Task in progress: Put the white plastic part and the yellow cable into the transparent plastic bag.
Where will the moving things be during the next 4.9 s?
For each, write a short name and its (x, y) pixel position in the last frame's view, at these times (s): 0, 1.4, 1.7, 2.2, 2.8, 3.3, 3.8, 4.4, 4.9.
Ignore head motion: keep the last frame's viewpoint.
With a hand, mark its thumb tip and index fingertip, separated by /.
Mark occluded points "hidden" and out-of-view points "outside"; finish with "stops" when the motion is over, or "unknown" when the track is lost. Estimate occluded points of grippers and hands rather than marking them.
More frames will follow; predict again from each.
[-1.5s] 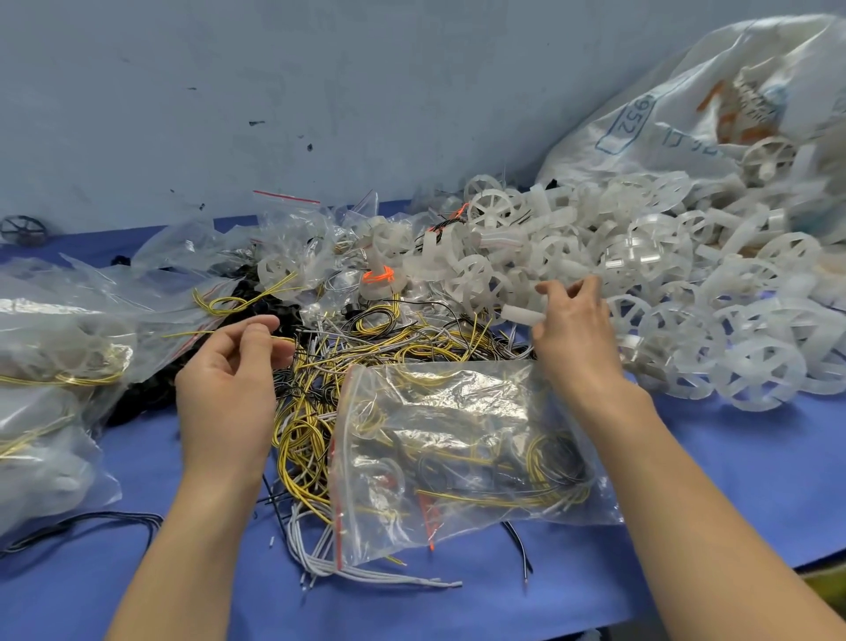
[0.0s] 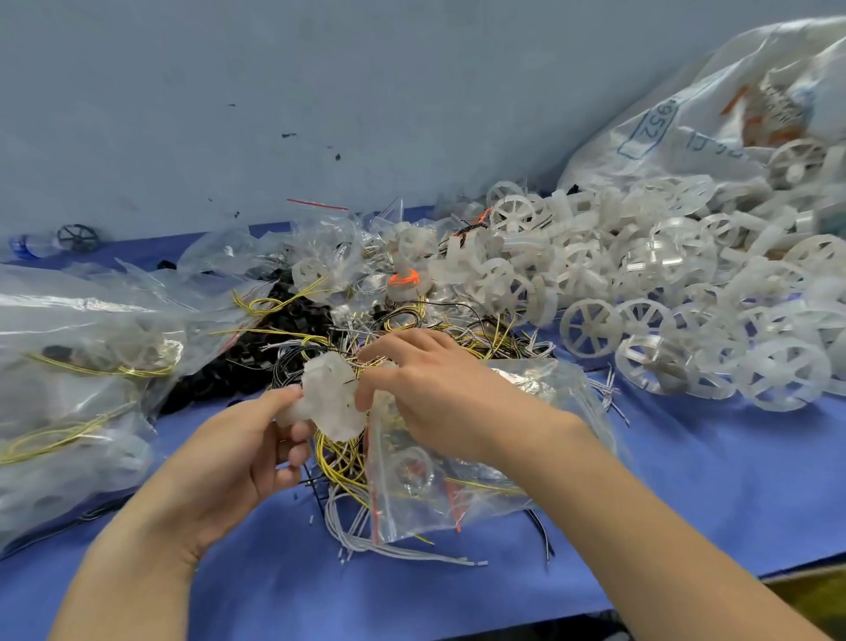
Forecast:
clear zip bag with cables and parts: (482, 449) (486, 449) (496, 443) (502, 456) (519, 442) (523, 434) (511, 437) (511, 437) (490, 453)
white plastic spoked wheel: (330, 397) (495, 441) (511, 437) (538, 430) (569, 423) stops
white plastic spoked wheel: hidden hidden hidden hidden hidden (645, 331) (565, 271) (389, 281) (357, 407)
left hand: (306, 389)/(316, 410) (439, 416)/(444, 428) unknown
right hand: (398, 399)/(347, 395) (416, 347)/(395, 361) (428, 341)/(404, 354) (419, 362)/(395, 374) (627, 327)/(620, 310) (659, 340)/(622, 320) (600, 259)/(601, 218) (460, 279)/(439, 254) (437, 367)/(376, 368)

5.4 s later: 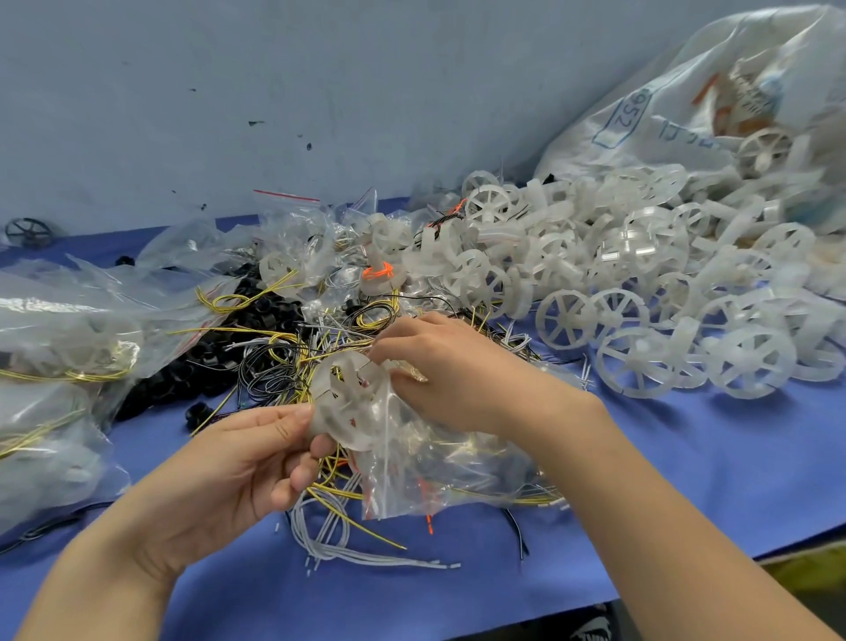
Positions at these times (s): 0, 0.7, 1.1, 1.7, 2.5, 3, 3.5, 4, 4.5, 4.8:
clear zip bag with cables and parts: (463, 449) (484, 436) (486, 438) (487, 442) (490, 406) (464, 418) stops
white plastic spoked wheel: (537, 421) (537, 421) (537, 421) (537, 421) (556, 403) (537, 402) stops
white plastic spoked wheel: (348, 399) (432, 425) (474, 433) (539, 444) (540, 434) (527, 434) stops
left hand: (316, 421)/(337, 440) (399, 404)/(423, 419) unknown
right hand: (389, 370)/(358, 355) (411, 334)/(397, 346) (409, 336)/(388, 347) (456, 280)/(420, 278) (567, 244)/(544, 229) (530, 253)/(508, 248) (532, 258)/(510, 253) (532, 250)/(507, 244) (535, 241)/(516, 234) (519, 240)/(500, 233)

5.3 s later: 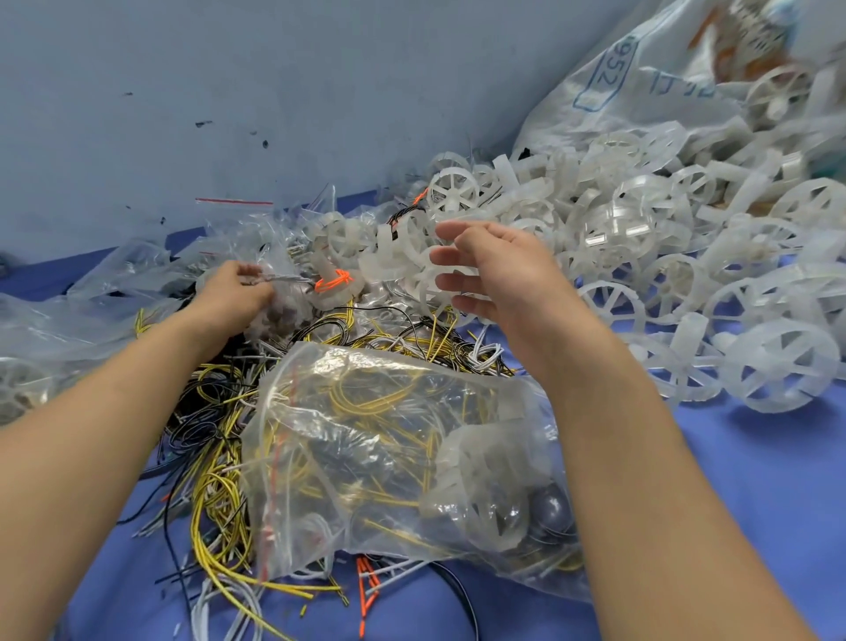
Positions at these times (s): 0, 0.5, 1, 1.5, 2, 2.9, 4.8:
clear zip bag with cables and parts: (412, 463) (412, 463) (412, 463) (412, 463) (412, 463) (412, 463) (441, 468)
small clear packet of parts: (280, 307) (242, 333) (243, 283) (250, 318) (228, 341) (252, 284) (273, 417)
coiled white cable: (280, 280) (265, 274) (241, 264) (244, 280) (319, 243) (350, 362) hidden
left hand: (271, 288)/(262, 274) (242, 323)/(236, 298) (233, 260)/(247, 203) (256, 272)/(239, 221) (247, 319)/(208, 239) (209, 247)/(242, 223) (212, 381)/(297, 372)
right hand: (460, 236)/(432, 232) (452, 248)/(423, 247) (396, 278)/(370, 276) (252, 329)/(283, 261) (346, 251)/(352, 258) (295, 256)/(279, 244) (337, 336)/(343, 357)

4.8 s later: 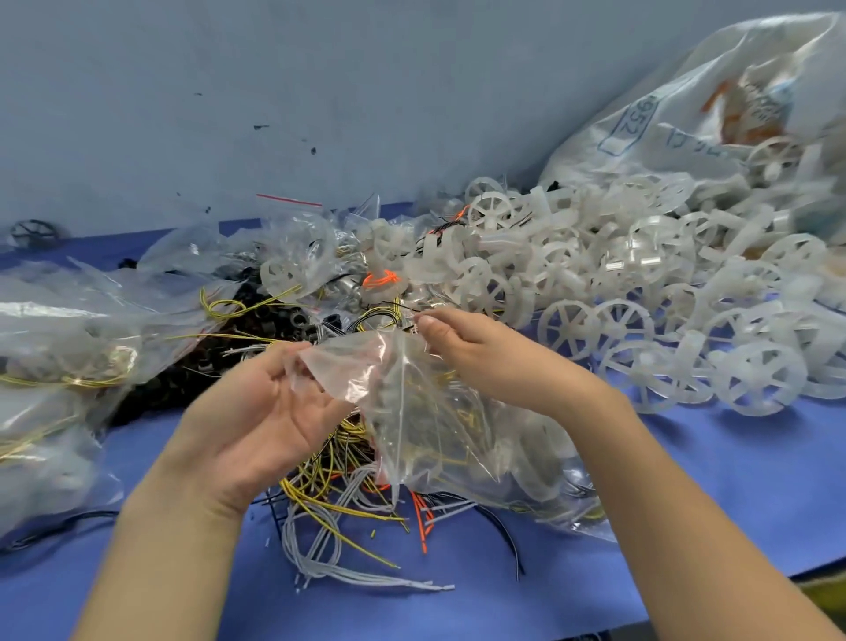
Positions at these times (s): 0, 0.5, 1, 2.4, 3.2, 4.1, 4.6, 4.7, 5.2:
clear zip bag with cables and parts: (482, 436) (486, 436) (509, 435) (464, 410) (451, 422) (449, 433) (453, 430) (455, 432) (463, 441)
white plastic spoked wheel: (535, 456) (535, 456) (535, 456) (523, 516) (501, 484) (490, 496) (496, 490) (500, 489) (505, 488)
small clear packet of parts: (364, 377) (428, 403) (470, 423) (476, 385) (450, 381) (442, 394) (448, 392) (452, 391) hidden
left hand: (323, 342)/(382, 344) (412, 356)/(454, 360) (444, 377)/(451, 389) (301, 295)/(306, 284) (355, 287)/(366, 290) (421, 306)/(420, 305) (438, 289)/(423, 293) (435, 259)/(434, 287) (442, 233)/(427, 302)
right hand: (418, 318)/(412, 337) (420, 323)/(403, 315) (426, 318)/(406, 302) (521, 222)/(512, 191) (481, 274)/(464, 278) (456, 294)/(439, 286) (459, 285)/(444, 284) (451, 295)/(438, 284) (447, 293)/(442, 297)

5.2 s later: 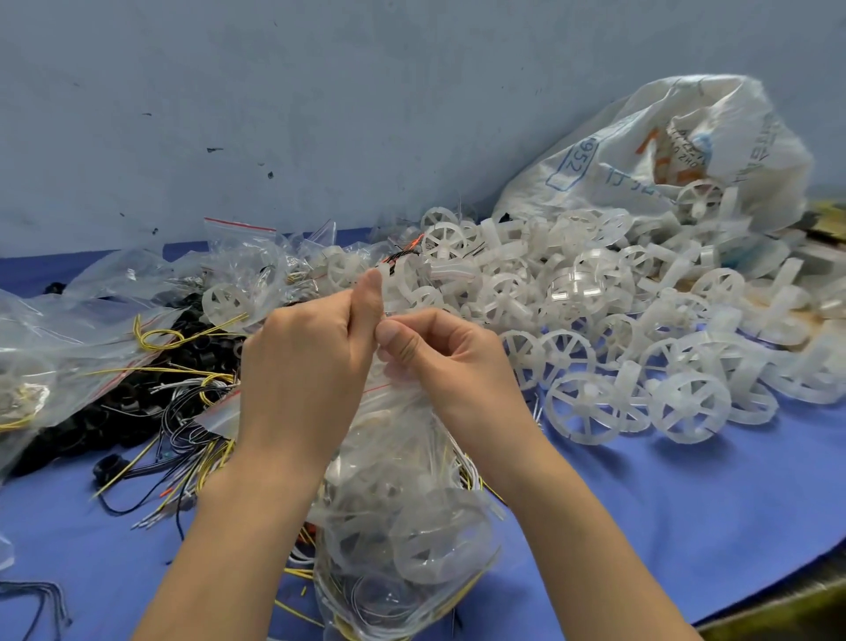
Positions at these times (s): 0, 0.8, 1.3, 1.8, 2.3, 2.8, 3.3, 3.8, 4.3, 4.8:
clear zip bag with cables and parts: (394, 489) (388, 487) (414, 446) (419, 429) (425, 450) (431, 443) (435, 430) (404, 402) (294, 299) outside
white plastic spoked wheel: (440, 535) (425, 542) (456, 524) (466, 524) (463, 524) (471, 525) (468, 513) (391, 486) (217, 338) hidden
small clear packet of parts: hidden hidden (404, 409) (416, 400) (419, 400) (423, 400) (427, 401) (350, 394) (181, 262) hidden
left hand: (373, 271)/(363, 339) (347, 250)/(342, 344) (308, 275)/(307, 357) (239, 261)/(256, 306) (402, 298)/(397, 316) (406, 303)/(390, 325) (338, 356)/(323, 382) (185, 406)/(206, 420) outside outside
right hand: (381, 331)/(376, 336) (372, 305)/(357, 315) (456, 267)/(443, 282) (468, 259)/(457, 268) (405, 287)/(392, 293) (430, 266)/(423, 280) (459, 253)/(451, 268) (374, 223)/(363, 238) (204, 96)/(194, 100) outside

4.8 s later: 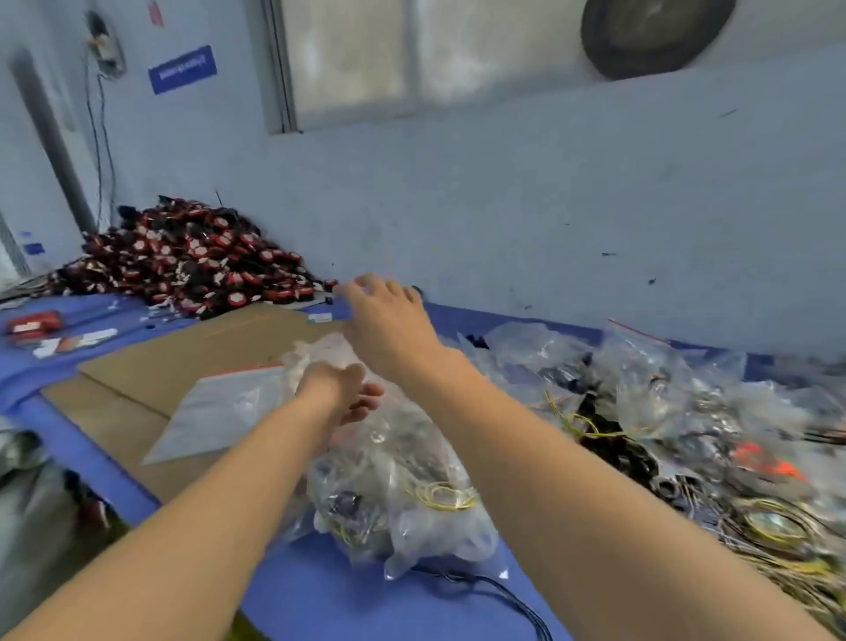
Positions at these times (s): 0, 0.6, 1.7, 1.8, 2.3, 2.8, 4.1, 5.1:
clear zip bag with cables and parts: (370, 397) (397, 367) (397, 367) (397, 367) (397, 367) hidden hidden hidden
empty clear zip bag: (529, 346) (529, 346) (518, 355) (519, 361) (832, 357) outside outside outside
left hand: (359, 370)/(369, 380) (369, 380)/(379, 397) (526, 396)/(523, 393) (533, 374)/(524, 369) outside outside outside (824, 516)/(842, 550)
right hand: (357, 319)/(346, 289) (509, 415)/(499, 374) (758, 457)/(732, 429) (776, 458)/(749, 428) outside outside outside outside

